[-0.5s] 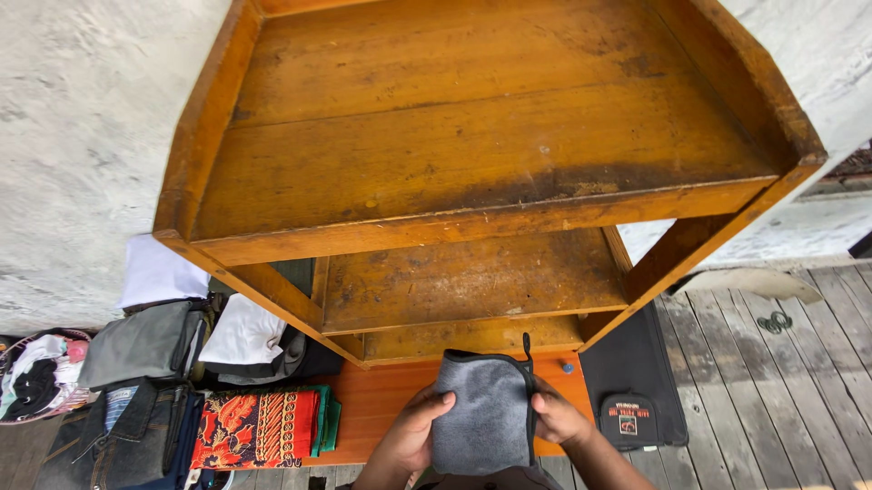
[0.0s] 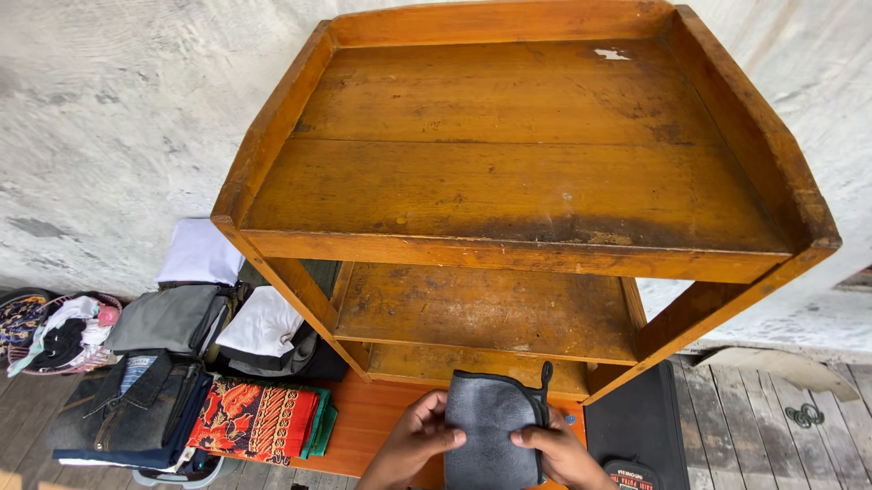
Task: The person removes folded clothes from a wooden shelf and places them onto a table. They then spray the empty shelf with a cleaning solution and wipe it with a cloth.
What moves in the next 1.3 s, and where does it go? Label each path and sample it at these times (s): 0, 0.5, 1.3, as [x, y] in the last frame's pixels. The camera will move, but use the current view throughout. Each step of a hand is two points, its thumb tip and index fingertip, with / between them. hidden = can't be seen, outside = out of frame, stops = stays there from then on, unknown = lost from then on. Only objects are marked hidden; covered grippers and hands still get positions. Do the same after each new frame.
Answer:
gray and yellow cleaning cloth: [493, 430] [484, 440] [277, 244]
left hand: [460, 431]/[461, 409] [460, 426]/[467, 408] [207, 190]/[209, 179]
right hand: [518, 437]/[510, 407] [510, 456]/[487, 407] [249, 231]/[270, 209]

